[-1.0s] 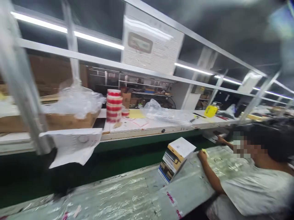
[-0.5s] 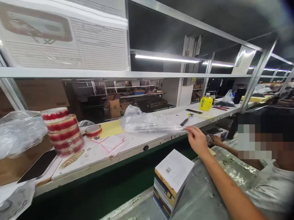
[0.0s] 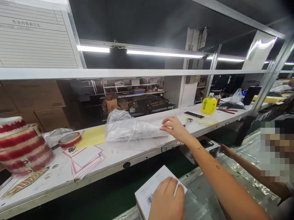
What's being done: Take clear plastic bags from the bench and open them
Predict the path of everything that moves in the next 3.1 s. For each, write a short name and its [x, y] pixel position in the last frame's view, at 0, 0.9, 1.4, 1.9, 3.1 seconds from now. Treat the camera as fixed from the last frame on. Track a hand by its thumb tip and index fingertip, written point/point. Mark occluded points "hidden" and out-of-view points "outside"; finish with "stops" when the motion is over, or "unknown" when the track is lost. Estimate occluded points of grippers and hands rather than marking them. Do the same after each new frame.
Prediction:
clear plastic bag with caution print: [140, 130] outside hidden outside hidden

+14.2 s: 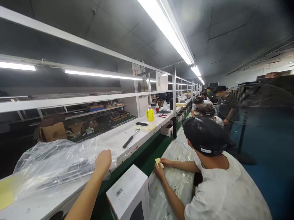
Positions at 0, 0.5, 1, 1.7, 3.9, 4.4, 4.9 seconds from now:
clear plastic bag with caution print: hidden [71, 171] [70, 175] [52, 174] outside outside outside

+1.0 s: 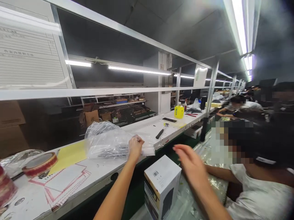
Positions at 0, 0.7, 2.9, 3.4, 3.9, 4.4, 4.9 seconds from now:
clear plastic bag with caution print: [122, 147] [117, 142] outside outside outside outside outside
left hand: [141, 141]/[143, 143] [142, 161]/[147, 152] outside [154, 216]/[153, 219] outside outside [152, 187]/[154, 185]
right hand: [165, 146]/[166, 144] [143, 124]/[143, 127] unknown

